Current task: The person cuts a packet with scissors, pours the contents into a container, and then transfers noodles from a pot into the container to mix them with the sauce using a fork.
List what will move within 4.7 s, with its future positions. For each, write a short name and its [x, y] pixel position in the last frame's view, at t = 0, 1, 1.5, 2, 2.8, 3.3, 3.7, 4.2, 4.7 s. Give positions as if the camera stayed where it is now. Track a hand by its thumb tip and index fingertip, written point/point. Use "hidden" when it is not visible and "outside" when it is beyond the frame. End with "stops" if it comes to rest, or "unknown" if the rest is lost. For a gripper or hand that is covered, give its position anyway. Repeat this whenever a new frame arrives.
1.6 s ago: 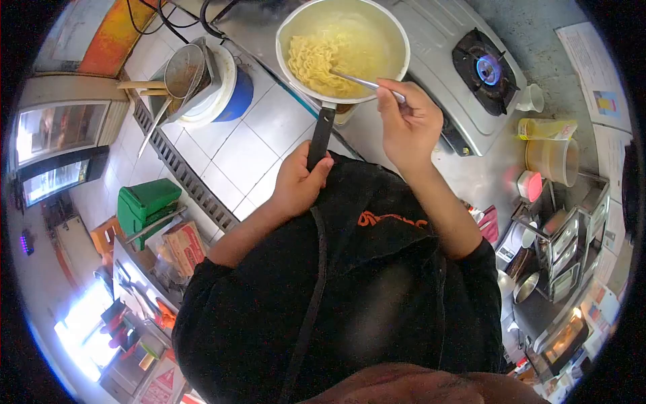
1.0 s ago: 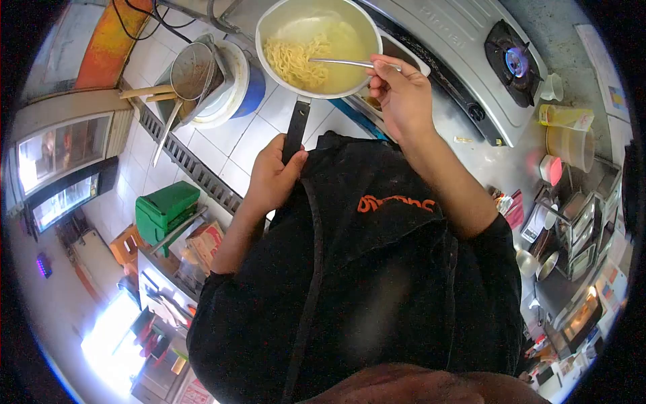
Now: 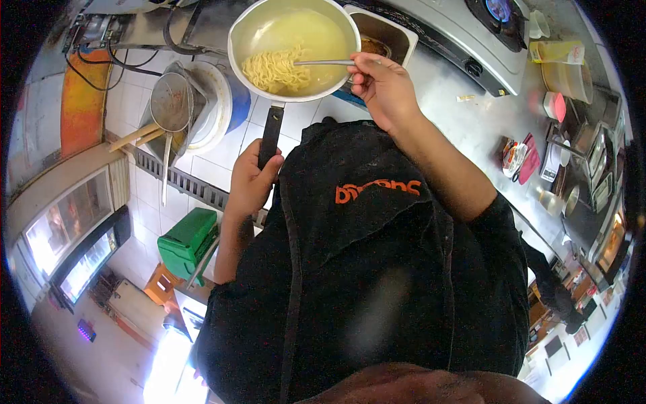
white saucepan with black handle: [294, 46] [284, 42] [285, 35] [295, 33] outside [522, 4] [525, 9] [517, 6] [517, 6]
metal fork: [329, 63] [428, 53] [413, 63] [402, 68] [497, 67] [541, 131] [550, 129] [526, 103] [417, 67]
clump of yellow noodles: [276, 69] [375, 41] [370, 55] [373, 57] [373, 57] [373, 57] [373, 57] [373, 57] [383, 68]
square stainless steel container: [384, 40] [384, 40] [384, 40] [384, 40] [384, 40] [384, 40] [384, 40] [369, 51] [394, 69]
left hand: [282, 155]/[277, 156] [271, 145]/[268, 147] [268, 140]/[265, 141] [274, 147]/[272, 149] [398, 130]/[391, 136] [520, 51]/[514, 57] [522, 54]/[516, 60] [321, 41]/[317, 42] [372, 84]/[375, 90]
right hand: [361, 57]/[352, 57] [458, 75]/[453, 72] [429, 83]/[430, 75] [436, 67]/[428, 65] [525, 85]/[521, 79] [557, 160]/[555, 154] [555, 159]/[555, 153] [541, 137]/[542, 127] [430, 77]/[431, 76]

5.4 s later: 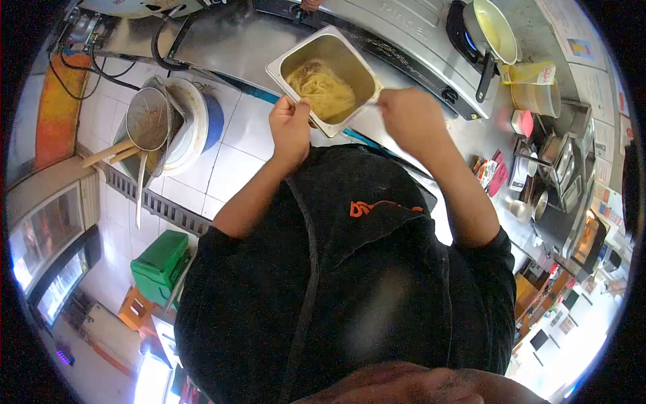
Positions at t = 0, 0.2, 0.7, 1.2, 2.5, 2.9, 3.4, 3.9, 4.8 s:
metal fork: [369, 100] [345, 101] [357, 96] [369, 101] [360, 109] [378, 108] [367, 98] [354, 104] [396, 107]
clump of yellow noodles: [321, 88] [327, 88] [330, 92] [331, 101] [335, 93] [336, 100] [339, 92] [330, 94] [310, 84]
square stainless steel container: [324, 81] [332, 86] [334, 94] [330, 96] [343, 99] [336, 93] [340, 97] [337, 89] [309, 76]
left hand: [306, 97]/[307, 104] [315, 105]/[314, 111] [312, 113]/[315, 114] [310, 110]/[312, 110] [320, 108]/[321, 112] [313, 104]/[314, 106] [316, 99]/[313, 107] [317, 100]/[315, 107] [273, 83]/[275, 86]
right hand: [382, 107]/[387, 106] [358, 105]/[362, 105] [369, 99]/[371, 99] [376, 105]/[381, 104] [376, 108]/[379, 107] [386, 110]/[390, 105] [381, 116]/[382, 114] [375, 109]/[379, 106] [430, 132]/[431, 129]

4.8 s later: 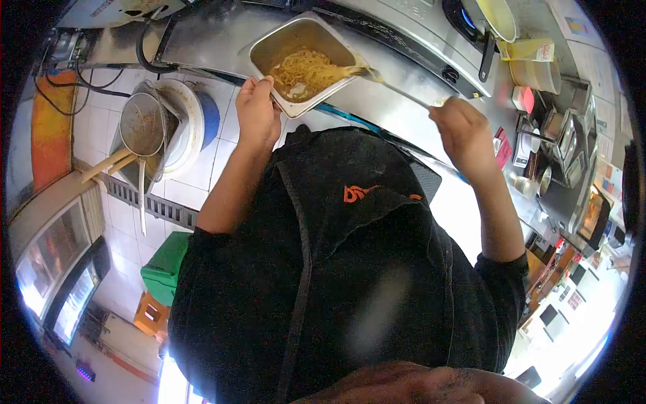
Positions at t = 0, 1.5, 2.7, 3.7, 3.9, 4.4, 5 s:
metal fork: [402, 92] [392, 80] [463, 295] [486, 292] [494, 287] [487, 289] [494, 275]
clump of yellow noodles: [308, 73] [354, 76] [459, 291] [489, 288] [491, 283] [497, 262] [496, 269]
square stainless steel container: [305, 65] [352, 73] [455, 290] [483, 279] [483, 273] [492, 239] [491, 253]
left hand: [268, 76]/[271, 78] [325, 98]/[324, 101] [453, 284]/[453, 286] [483, 275]/[482, 272] [485, 266]/[484, 263] [489, 229]/[490, 229] [486, 247]/[485, 247]
right hand: [438, 117]/[439, 114] [402, 94]/[412, 98] [463, 299]/[463, 300] [476, 300]/[479, 300] [482, 298]/[485, 298] [480, 304]/[483, 304] [487, 289]/[490, 287]

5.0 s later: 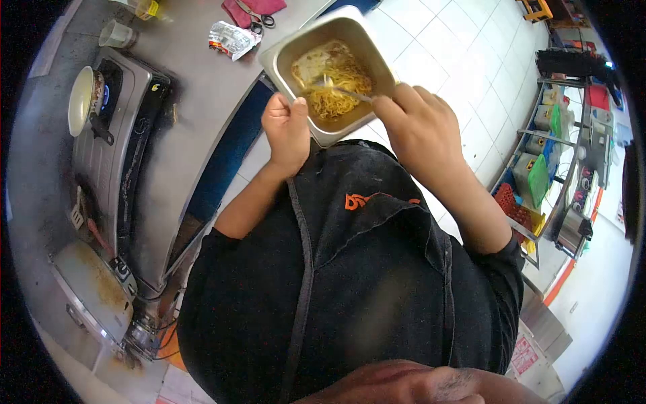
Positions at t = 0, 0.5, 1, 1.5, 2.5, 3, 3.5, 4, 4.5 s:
metal fork: [351, 94] [377, 87] [353, 90] [439, 91] [553, 163] [563, 80] [558, 29] outside hidden
clump of yellow noodles: [335, 89] [321, 92] [323, 68] [402, 102] [548, 160] [556, 69] [555, 21] hidden hidden
square stainless steel container: [329, 76] [323, 79] [334, 69] [395, 90] [539, 157] [549, 64] [548, 16] hidden hidden
left hand: [300, 96]/[300, 99] [298, 99]/[299, 99] [317, 100]/[315, 105] [369, 117]/[366, 118] [531, 164]/[529, 166] [545, 65]/[542, 65] [545, 15]/[543, 15] outside unknown
right hand: [391, 117]/[386, 109] [414, 117]/[417, 117] [375, 97]/[379, 95] [454, 118]/[455, 115] [551, 175]/[552, 177] [566, 94]/[566, 95] [564, 39]/[563, 38] [561, 6]/[561, 6] unknown

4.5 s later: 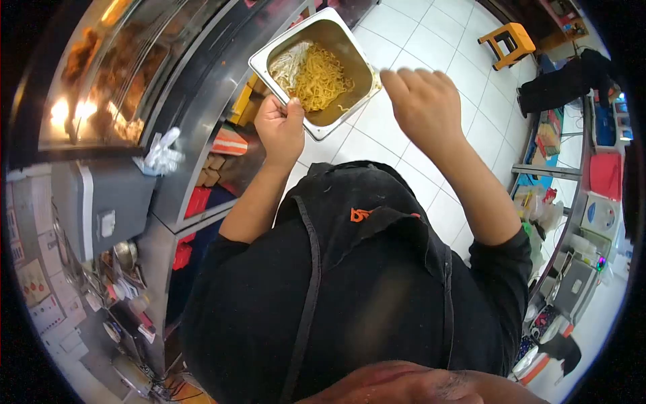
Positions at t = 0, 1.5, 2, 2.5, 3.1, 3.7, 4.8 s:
metal fork: [371, 73] outside outside outside stops
clump of yellow noodles: [319, 78] outside outside outside outside outside outside
square stainless steel container: [314, 73] outside outside outside outside outside outside
left hand: [297, 98]/[295, 105] outside outside outside stops
right hand: [395, 90]/[394, 88] outside outside outside stops

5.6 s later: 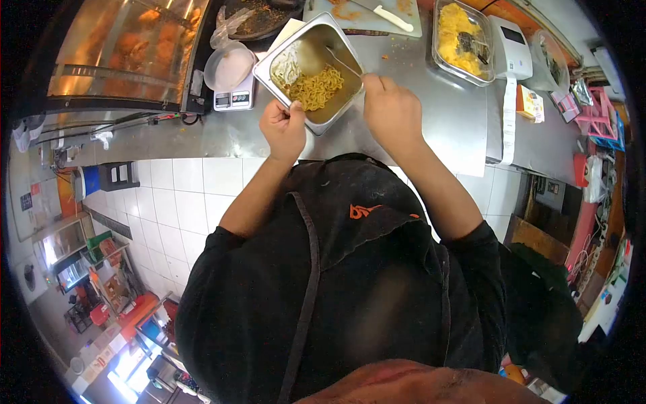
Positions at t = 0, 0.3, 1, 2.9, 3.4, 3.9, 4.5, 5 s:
metal fork: [347, 66] [348, 78] [390, 105] [297, 88] [303, 92] [309, 97] [288, 94] [319, 106]
clump of yellow noodles: [315, 88] [322, 86] [336, 91] [307, 116] stops
square stainless steel container: [310, 74] [322, 75] [334, 74] [307, 101] stops
left hand: [298, 99]/[294, 114] [316, 107]/[310, 123] [322, 107]/[318, 119] unknown
right hand: [372, 100]/[371, 93] [372, 105]/[370, 100] [406, 129]/[405, 123] [306, 135]/[304, 130] unknown

